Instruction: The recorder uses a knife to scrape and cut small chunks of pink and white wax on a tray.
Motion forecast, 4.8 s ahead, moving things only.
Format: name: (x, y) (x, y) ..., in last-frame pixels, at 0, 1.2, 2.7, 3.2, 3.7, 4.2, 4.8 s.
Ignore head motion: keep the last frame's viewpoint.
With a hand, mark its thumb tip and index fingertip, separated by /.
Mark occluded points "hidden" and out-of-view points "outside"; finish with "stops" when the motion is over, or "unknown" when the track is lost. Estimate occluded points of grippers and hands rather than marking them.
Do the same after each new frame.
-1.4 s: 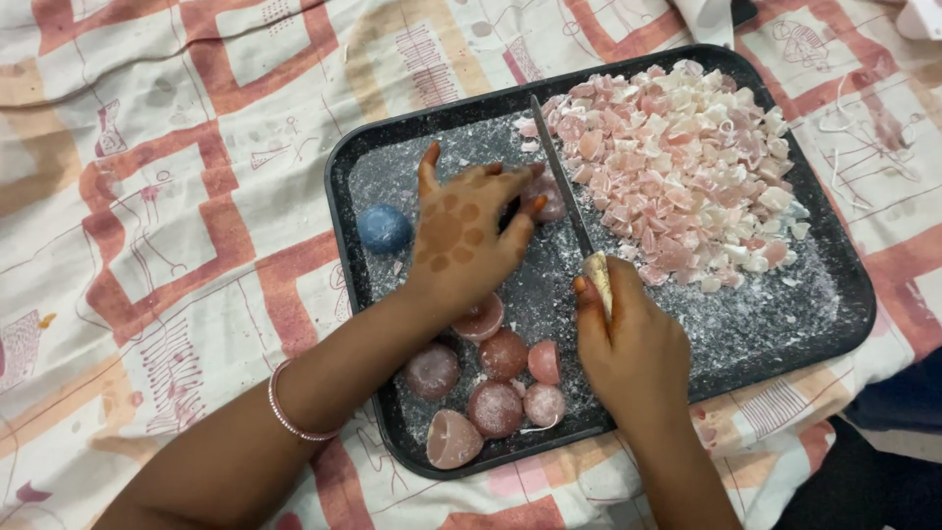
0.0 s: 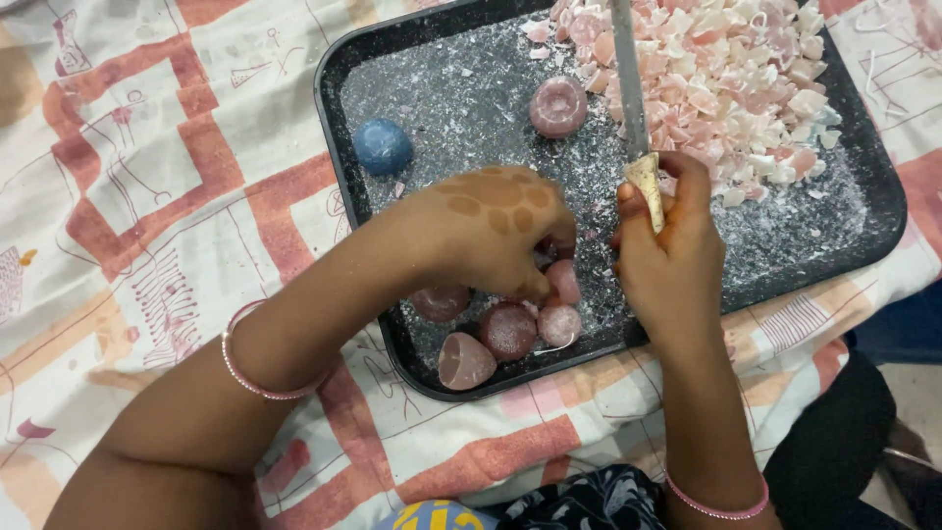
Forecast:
knife with cream handle: (637, 135) (602, 135) (628, 129) (607, 131) (592, 146) (576, 158) (608, 149)
small pink wax dome: (562, 280) outside (532, 50) (545, 128) (530, 127) stops
left hand: (547, 293)/(557, 253) outside (540, 74)/(511, 15) (543, 151)/(535, 114) (534, 134)/(516, 115) (535, 138)/(512, 132) (528, 139)/(519, 122)
right hand: (628, 187)/(647, 165) (605, 196)/(621, 169) (618, 191)/(620, 181) (610, 198)/(608, 193) (602, 203)/(606, 193) (597, 209)/(608, 184) (619, 208)/(636, 175)

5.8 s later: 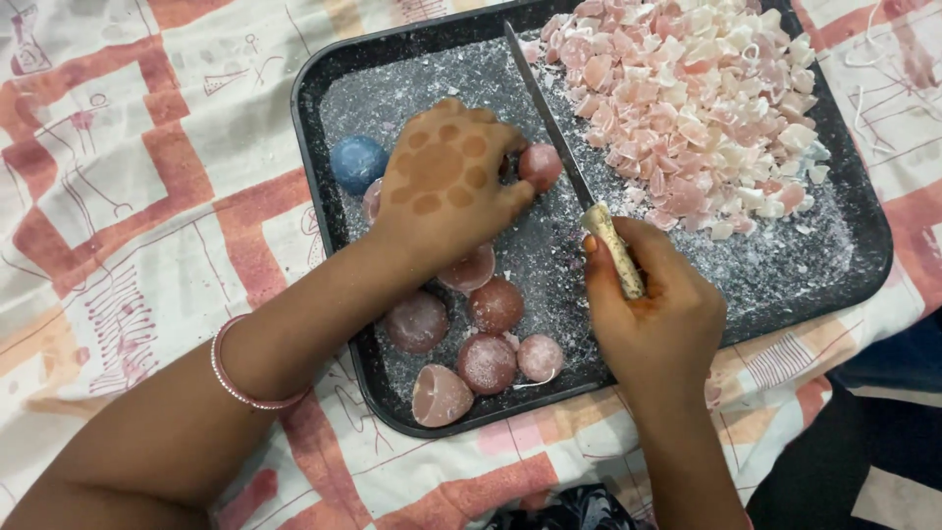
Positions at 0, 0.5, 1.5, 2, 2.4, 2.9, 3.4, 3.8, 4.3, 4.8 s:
knife with cream handle: (577, 183) (573, 194) (572, 188) (575, 196) (578, 197) (570, 185) (571, 154) (565, 169) (561, 175) (568, 180)
small pink wax dome: (539, 165) (533, 170) (532, 171) (534, 174) (533, 172) (524, 161) (526, 132) (521, 147) (519, 145) (524, 152)
left hand: (532, 184)/(512, 164) (532, 184)/(510, 169) (533, 183)/(508, 173) (508, 171)/(484, 168) (510, 175)/(489, 165) (522, 181)/(504, 165) (519, 196)/(501, 177) (520, 185)/(502, 163) (519, 186)/(499, 158) (522, 176)/(498, 159)
right hand: (591, 243)/(604, 225) (589, 250)/(601, 231) (591, 236)/(582, 242) (598, 239)/(590, 259) (594, 239)/(588, 262) (585, 234)/(601, 251) (581, 208)/(595, 223) (576, 223)/(588, 233) (571, 230)/(589, 237) (575, 233)/(592, 239)

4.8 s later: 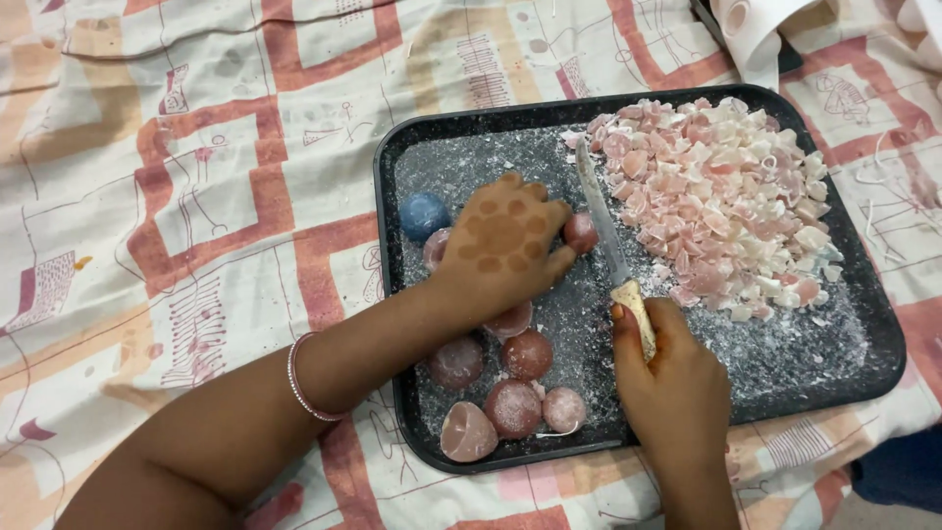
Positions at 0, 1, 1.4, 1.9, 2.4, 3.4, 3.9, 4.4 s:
knife with cream handle: (615, 259) (617, 260) (615, 267) (602, 264) (607, 262) (592, 267) (584, 258) (631, 256)
left hand: (574, 252)/(552, 234) (575, 249)/(556, 223) (694, 101)/(620, 80) (691, 128)/(591, 109) (693, 153)/(600, 107) (663, 146)/(589, 104) (662, 161)/(594, 111) (653, 96)/(590, 60)
right hand: (620, 310)/(635, 317) (623, 311)/(643, 323) (628, 322)/(648, 326) (611, 323)/(636, 329) (613, 313)/(637, 324) (599, 317)/(624, 327) (600, 298)/(625, 308) (633, 304)/(646, 317)

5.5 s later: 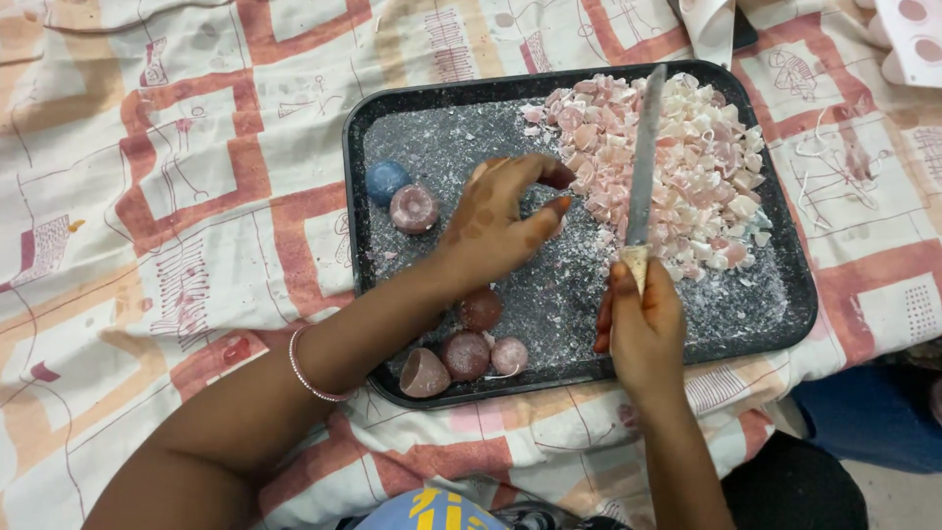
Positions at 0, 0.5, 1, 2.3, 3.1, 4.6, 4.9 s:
knife with cream handle: (639, 213) (641, 213) (635, 179) (618, 172) (490, 227) (573, 173) (503, 244)
small pink wax dome: hidden hidden (567, 216) (548, 230) stops
left hand: (562, 204)/(568, 181) (560, 207)/(560, 172) (568, 213)/(570, 195) (502, 119)/(544, 128) (450, 69)/(567, 109) (449, 72)/(572, 115) (454, 69)/(578, 116)
right hand: (620, 265)/(607, 284) (617, 273)/(609, 283) (629, 229)/(629, 220) (615, 221)/(624, 195) (538, 259)/(529, 220) (595, 234)/(603, 201) (550, 276)/(547, 246)

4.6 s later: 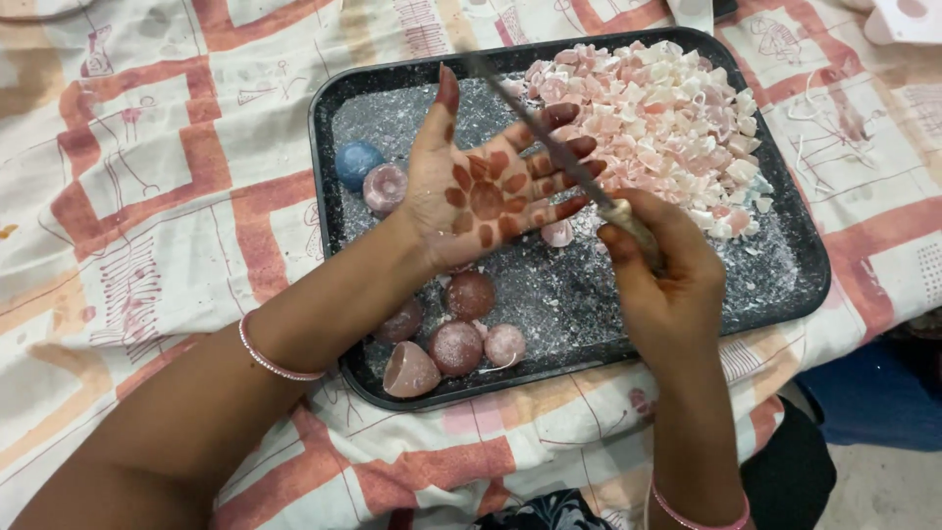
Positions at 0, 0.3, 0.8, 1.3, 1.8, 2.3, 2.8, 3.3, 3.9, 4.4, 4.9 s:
knife with cream handle: (577, 174) (504, 251) (553, 205) (795, 180) (873, 212) (758, 217) (633, 221) (657, 219) (608, 230) (714, 178) (610, 217)
small pink wax dome: (558, 231) (558, 231) (558, 231) (558, 231) (566, 238) (539, 182) (562, 195) (564, 187) (567, 188) (577, 174) (573, 177)
left hand: (441, 70)/(574, 113) (446, 67)/(581, 114) (451, 71)/(581, 115) (580, 183)/(574, 187) (577, 258)/(551, 237) (519, 195)/(512, 134) (557, 209)/(551, 201) (576, 228)/(569, 206) (590, 222)/(555, 224) (591, 235)/(559, 232) (591, 237)/(561, 244)
right hand: (603, 238)/(610, 202) (556, 284)/(551, 252) (602, 254)/(598, 222) (804, 217)/(793, 196) (847, 248)/(865, 218) (736, 287)/(771, 226) (650, 291)/(656, 237) (679, 288)/(687, 233) (631, 287)/(639, 240) (741, 242)/(720, 209) (646, 276)/(645, 231)

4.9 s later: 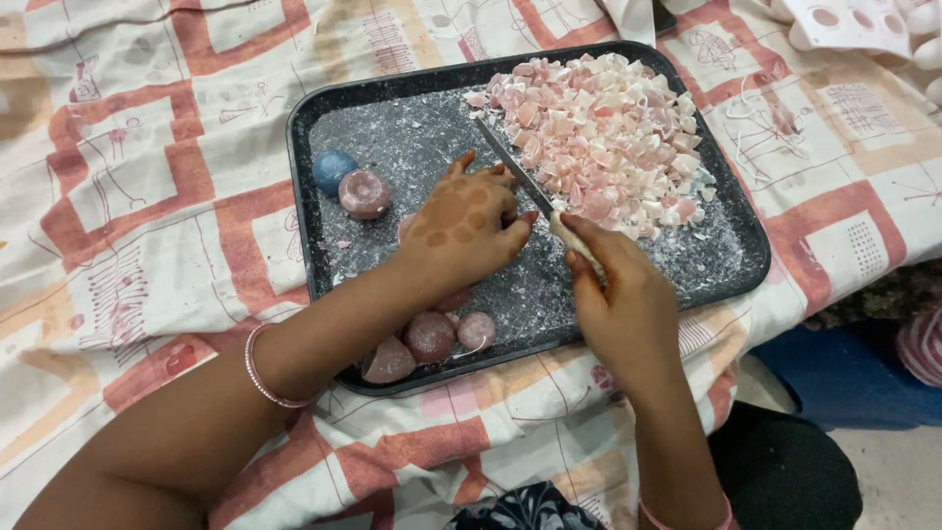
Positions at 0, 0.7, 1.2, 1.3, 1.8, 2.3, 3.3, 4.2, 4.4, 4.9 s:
knife with cream handle: (540, 202) (577, 192) (531, 205) (534, 206) (531, 211) (526, 209) stops
small pink wax dome: (514, 170) (509, 174) (497, 172) stops
left hand: (531, 224)/(508, 233) (536, 241)/(518, 234) (525, 223)/(505, 221) (526, 219)/(502, 221) (523, 225)/(497, 228) (522, 228)/(497, 229) (518, 238)/(500, 208) (502, 157)/(492, 113) (503, 136)/(473, 99) (503, 130)/(474, 96)
right hand: (575, 255)/(571, 214) (607, 248)/(609, 208) (561, 260)/(557, 226) (560, 263)/(557, 229) (553, 264)/(553, 230) (546, 264)/(553, 233) (539, 264)/(552, 226) stops

